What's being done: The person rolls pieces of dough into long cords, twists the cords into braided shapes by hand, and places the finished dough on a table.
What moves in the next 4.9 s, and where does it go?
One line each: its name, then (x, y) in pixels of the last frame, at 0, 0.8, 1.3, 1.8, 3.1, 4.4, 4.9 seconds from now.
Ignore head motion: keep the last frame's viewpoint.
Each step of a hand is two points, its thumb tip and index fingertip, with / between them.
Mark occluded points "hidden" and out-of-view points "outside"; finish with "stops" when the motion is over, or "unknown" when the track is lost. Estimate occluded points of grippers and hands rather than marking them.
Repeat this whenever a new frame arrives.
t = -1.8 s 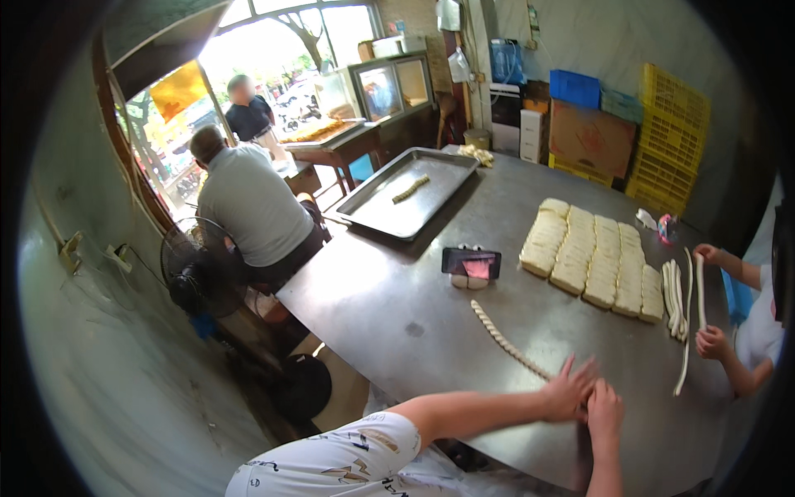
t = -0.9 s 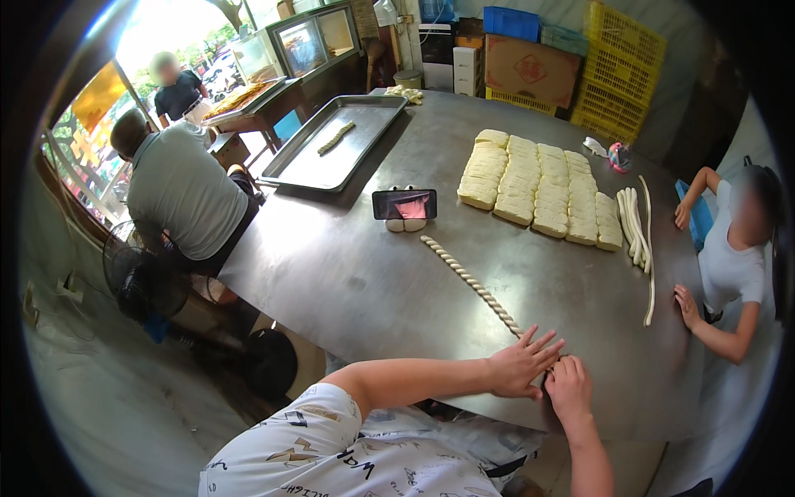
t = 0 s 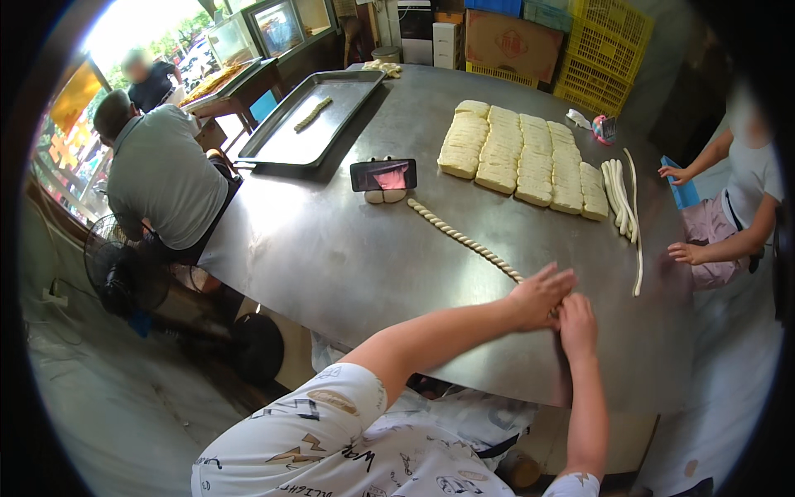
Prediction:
twisted dough rope: (472, 245) (490, 248) (490, 269) (478, 308) (502, 286) (495, 258) (465, 362)
left hand: (558, 340)/(569, 299) (544, 365)/(563, 322) (486, 328)/(505, 309) (408, 248)/(414, 240) (373, 271)/(374, 273) (357, 293)/(357, 275) (320, 224)/(318, 220)
right hand: (560, 319)/(563, 313) (560, 335)/(562, 336) (544, 359)/(546, 351) (567, 371)/(583, 353) (626, 338)/(628, 346) (567, 353)/(574, 356) (637, 336)/(636, 343)

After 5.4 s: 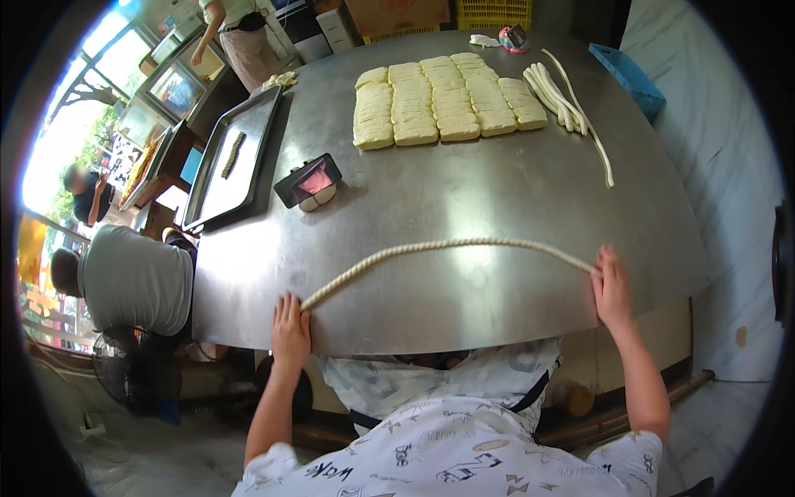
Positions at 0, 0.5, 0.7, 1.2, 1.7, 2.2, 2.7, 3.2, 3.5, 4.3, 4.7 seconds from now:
twisted dough rope: (450, 244) (399, 224) (397, 244) (454, 257) (427, 211) (475, 338) (429, 240) (476, 388) (448, 300) (466, 362) (457, 331)
left hand: (304, 302)/(295, 286) (312, 246)/(306, 242) (339, 286)/(332, 276) (336, 285)/(335, 285) (297, 267)/(291, 257) (260, 292)/(260, 289) (289, 263)/(286, 259) (288, 304)/(288, 294) (237, 295)/(233, 293) (297, 315)/(296, 307) (245, 266)/(242, 266)
right hand: (597, 263)/(602, 246) (493, 219)/(484, 212) (440, 228)/(447, 229) (584, 225)/(581, 232) (580, 259)/(576, 254) (695, 227)/(692, 227) (620, 257)/(626, 244) (711, 221)/(705, 209) (704, 251)/(705, 247) (726, 225)/(720, 217) (703, 200)/(702, 201)

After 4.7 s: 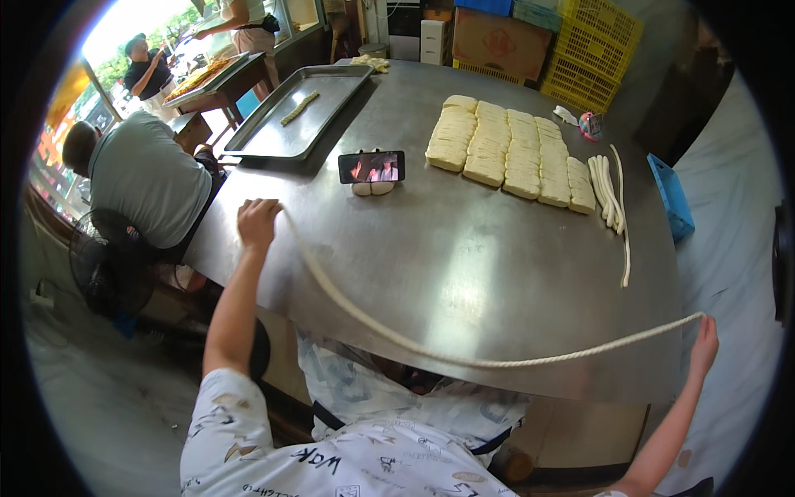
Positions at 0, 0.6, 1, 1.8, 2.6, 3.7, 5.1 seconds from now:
twisted dough rope: (460, 360) (486, 263) (487, 249) (491, 268) (511, 350) (398, 298) (382, 288)
left hand: (276, 216)/(272, 214) (303, 278)/(301, 265) (316, 231)/(312, 217) (318, 257)/(312, 238) (320, 293)/(325, 285) (318, 247)/(320, 239) (342, 255)/(346, 245)
right hand: (696, 330)/(695, 331) (633, 381)/(628, 377) (649, 330)/(647, 335) (640, 364)/(639, 370) (711, 227)/(709, 216) (473, 348)/(477, 344) (415, 345)/(431, 322)

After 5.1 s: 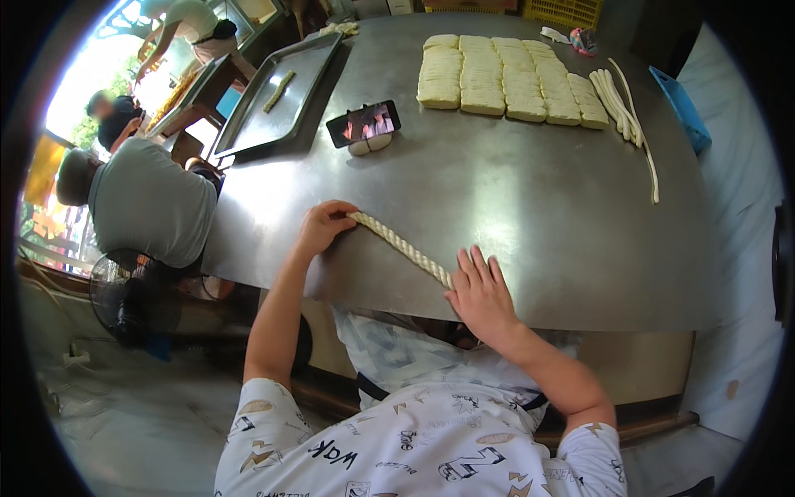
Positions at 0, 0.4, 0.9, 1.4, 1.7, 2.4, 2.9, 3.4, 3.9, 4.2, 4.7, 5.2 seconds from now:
twisted dough rope: (404, 247) (457, 276) (458, 226) (465, 231) (492, 215) (523, 211) (389, 121) (282, 95) stops
scored dough block: (591, 109) (591, 109) (591, 109) (591, 109) (591, 109) (591, 109) (591, 109) (591, 109) (591, 109) (585, 117) (588, 111) (537, 184)
left hand: (351, 223)/(353, 212) (400, 270)/(382, 245) (431, 246)/(422, 227) (453, 245)/(450, 197) (480, 233)/(463, 211) (511, 218)/(498, 202) (354, 132)/(342, 114) (445, 210)/(440, 180) (507, 208)/(510, 171) (508, 207)/(512, 171) (507, 205)/(512, 171) (500, 169)/(515, 164)
right hand: (446, 299)/(458, 271) (478, 339)/(486, 305) (470, 245)/(474, 210) (469, 239)/(466, 231) (503, 215)/(502, 212) (523, 210)/(520, 203) (442, 101)/(428, 64) (511, 195)/(509, 173) (595, 126)/(603, 120) (587, 105)/(598, 117) (587, 103)/(598, 99) (546, 171)/(555, 161)

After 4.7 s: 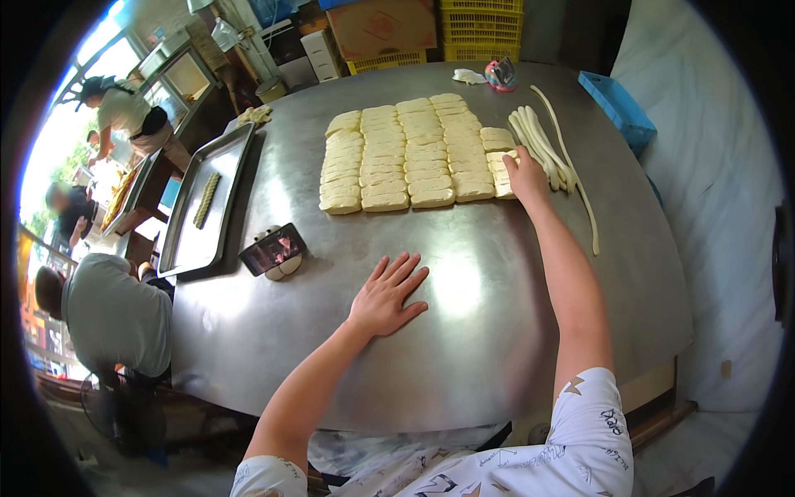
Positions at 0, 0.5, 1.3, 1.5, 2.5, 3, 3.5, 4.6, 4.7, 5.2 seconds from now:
scored dough block: (504, 174) (436, 304) (416, 357) (409, 355) (425, 354) (386, 333) (387, 321) (375, 251) (376, 253) (385, 247)
small scored dough block: (497, 139) (497, 139) (497, 139) (497, 139) (497, 139) (497, 139) (497, 139) (497, 139) (497, 139) (517, 142)
short dough strip: hidden hidden hidden hidden hidden hidden (471, 299) (455, 262) stops
left hand: (425, 306)/(426, 267) (407, 278)/(426, 261) (386, 306)/(406, 308) (382, 306)/(390, 305) (426, 336)/(418, 309) (392, 324)/(381, 288) (372, 311)/(368, 296) (393, 260)/(369, 234) (398, 263)/(374, 234) (410, 264)/(385, 232)
right hand: (506, 157)/(518, 148) (447, 285)/(457, 268) (432, 340)/(435, 327) (434, 341)/(438, 330) (457, 331)/(456, 319) (461, 308)/(472, 269) (508, 290)/(505, 279) (478, 211)/(488, 194) (490, 173)/(503, 163) (507, 127)/(515, 136)

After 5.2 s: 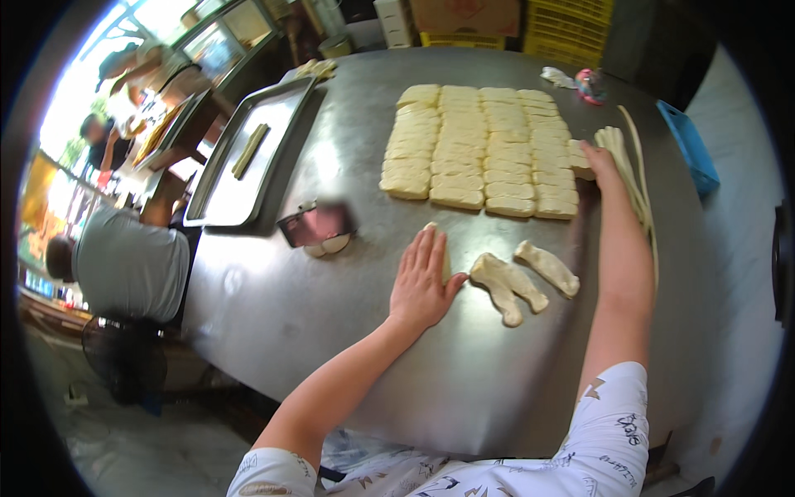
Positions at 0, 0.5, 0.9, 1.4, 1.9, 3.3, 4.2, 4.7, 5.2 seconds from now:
small scored dough block: (583, 159) (573, 164) (492, 299) (437, 349) (413, 356) (407, 305) (415, 244) (422, 240) (422, 240)
scored dough block: (555, 201) (555, 201) (555, 201) (555, 201) (555, 201) (555, 201) (542, 192) (565, 197) (480, 342)
short dough strip: hidden hidden hidden hidden hidden (553, 338) (524, 263) stops
left hand: (461, 274)/(439, 233) (452, 271)/(426, 235) (447, 283)/(436, 258) (432, 321)/(435, 316) (388, 320)/(391, 312) (378, 300)/(372, 290) (430, 293)/(410, 252) (432, 284)/(411, 249) (446, 323)/(461, 299)
right hand: (576, 141)/(581, 152) (574, 152)/(585, 142) (505, 286)/(515, 263) (432, 366)/(445, 353) (422, 396)/(433, 373) (585, 339)/(589, 325) (545, 164)/(553, 172) (577, 181)/(585, 177) (479, 360)/(499, 333)

